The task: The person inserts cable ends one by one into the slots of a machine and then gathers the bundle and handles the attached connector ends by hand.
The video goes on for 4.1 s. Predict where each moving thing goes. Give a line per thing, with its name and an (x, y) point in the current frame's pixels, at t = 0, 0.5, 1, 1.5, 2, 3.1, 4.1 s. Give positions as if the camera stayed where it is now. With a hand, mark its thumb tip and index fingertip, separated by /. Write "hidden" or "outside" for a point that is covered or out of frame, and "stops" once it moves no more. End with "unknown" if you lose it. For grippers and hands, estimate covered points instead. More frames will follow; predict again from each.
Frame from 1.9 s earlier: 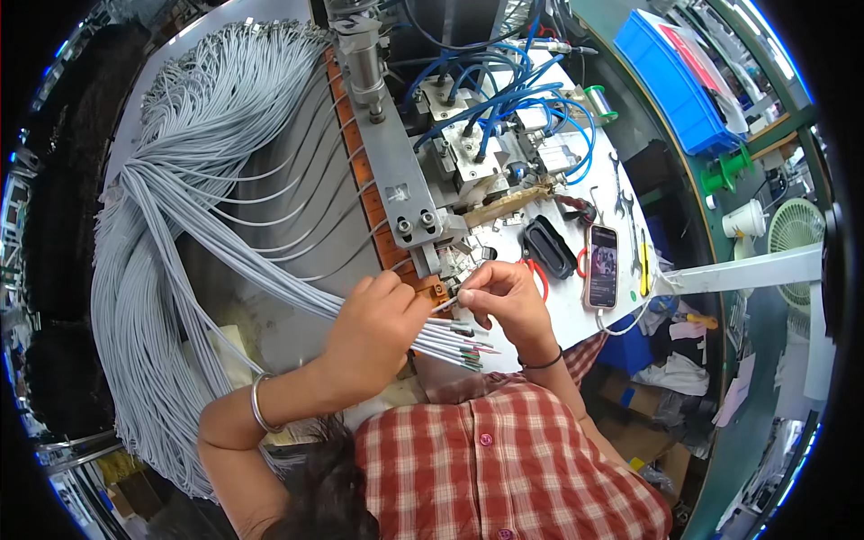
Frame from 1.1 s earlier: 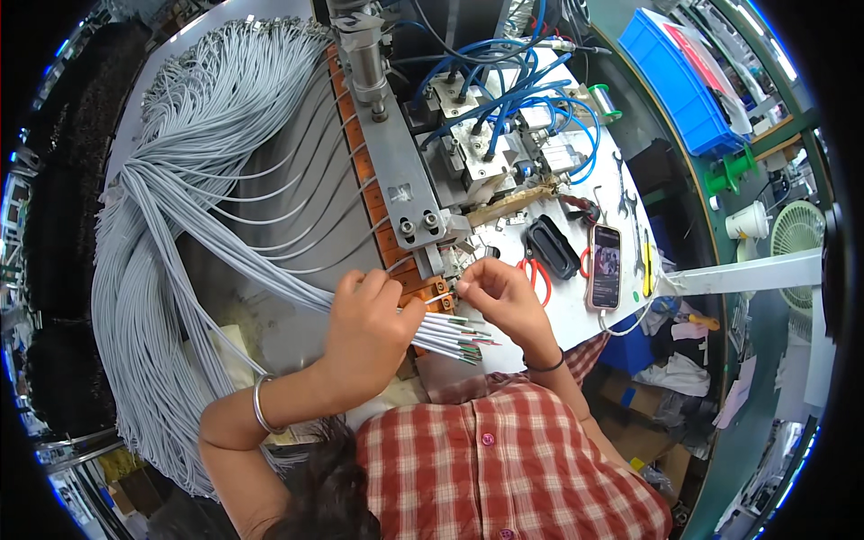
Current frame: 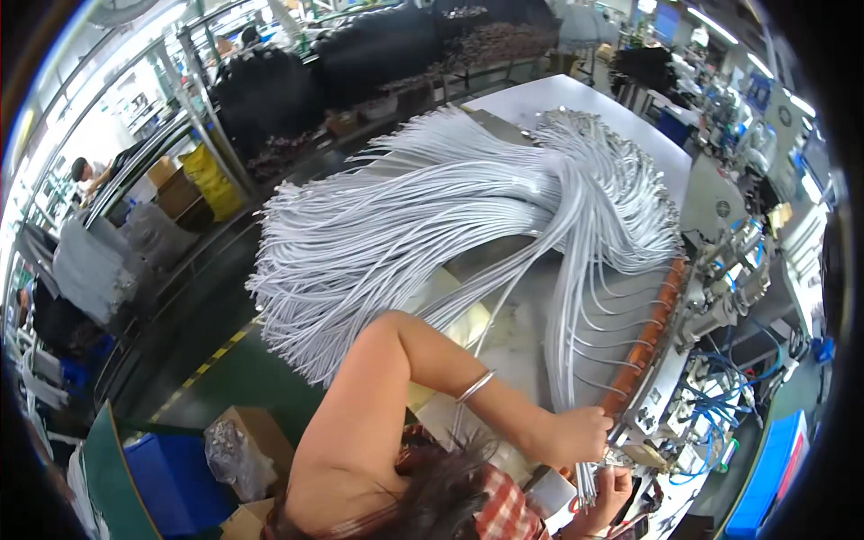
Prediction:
left hand: (568, 465)/(576, 455) (562, 449)/(580, 442) (566, 440)/(578, 439) (560, 441)/(571, 442) (565, 439)/(577, 442) (556, 443)/(571, 445) (565, 452)/(570, 450)
right hand: (615, 470)/(612, 473) (600, 465)/(601, 454) (607, 465)/(608, 459) (596, 462)/(598, 457) (593, 464)/(595, 461) (593, 464)/(595, 461) (590, 467)/(588, 473)

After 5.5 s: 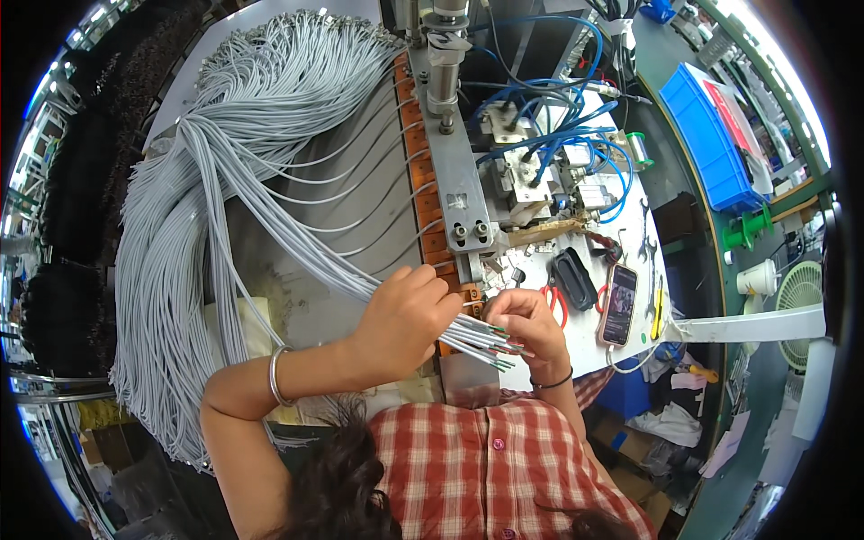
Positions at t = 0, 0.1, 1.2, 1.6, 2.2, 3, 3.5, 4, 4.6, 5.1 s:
right hand: (493, 312)/(491, 310) (492, 312)/(491, 311) (487, 297)/(487, 305) (493, 302)/(491, 295) (489, 309)/(488, 308) (499, 293)/(498, 300) (491, 299)/(493, 293) (498, 296)/(494, 294) (494, 306)/(499, 307) (495, 291)/(496, 297)

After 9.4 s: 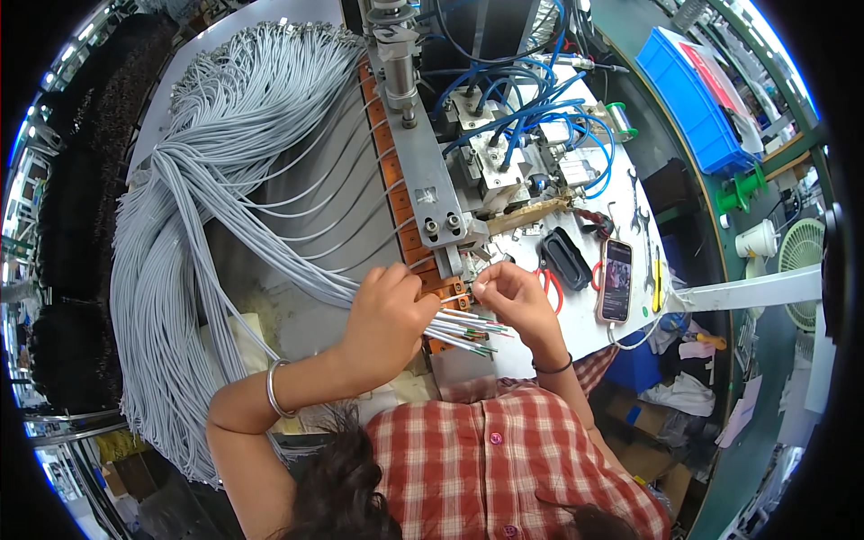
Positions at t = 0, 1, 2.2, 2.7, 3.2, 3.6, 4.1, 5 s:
bundle of grey cables: (270, 251) (270, 253) (267, 253) (267, 252) (275, 253) (270, 253) (261, 290) (262, 296)
left hand: (415, 323)/(431, 308) (418, 335)/(431, 324) (419, 329)/(432, 307) (420, 325)/(428, 312) (422, 330)/(432, 318) (415, 325)/(426, 315) (267, 310)/(266, 307) (248, 252)/(240, 251)

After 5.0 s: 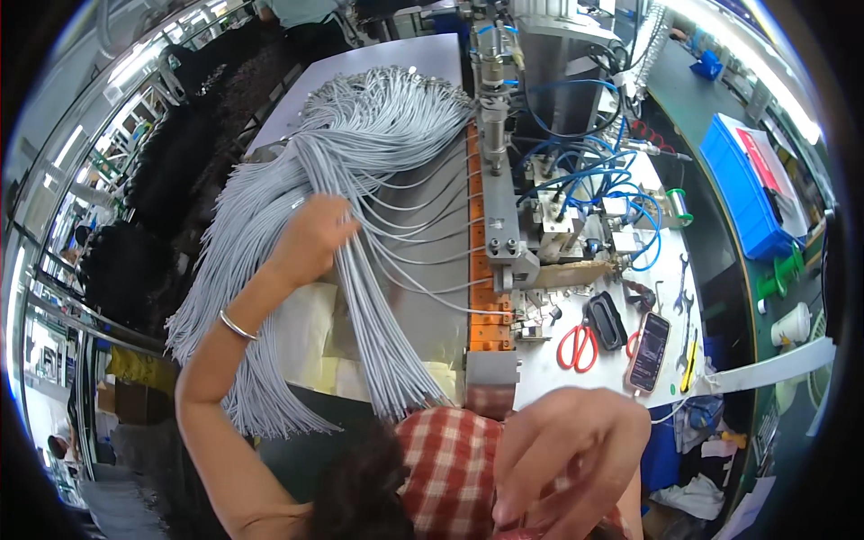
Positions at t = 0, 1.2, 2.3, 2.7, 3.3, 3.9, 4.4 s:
bundle of grey cables: (352, 270) (364, 238) (377, 225) (369, 220) stops
left hand: (355, 233)/(349, 230) (354, 220)/(359, 223) (479, 311)/(493, 299) (469, 322)/(489, 305) (465, 324)/(472, 315) (465, 327)/(476, 319) (475, 328)/(487, 319)
right hand: outside (369, 266)/(368, 267) (545, 309)/(543, 302) (535, 309)/(534, 305) (520, 327)/(518, 324) (524, 313)/(523, 322) (533, 317)/(533, 314)

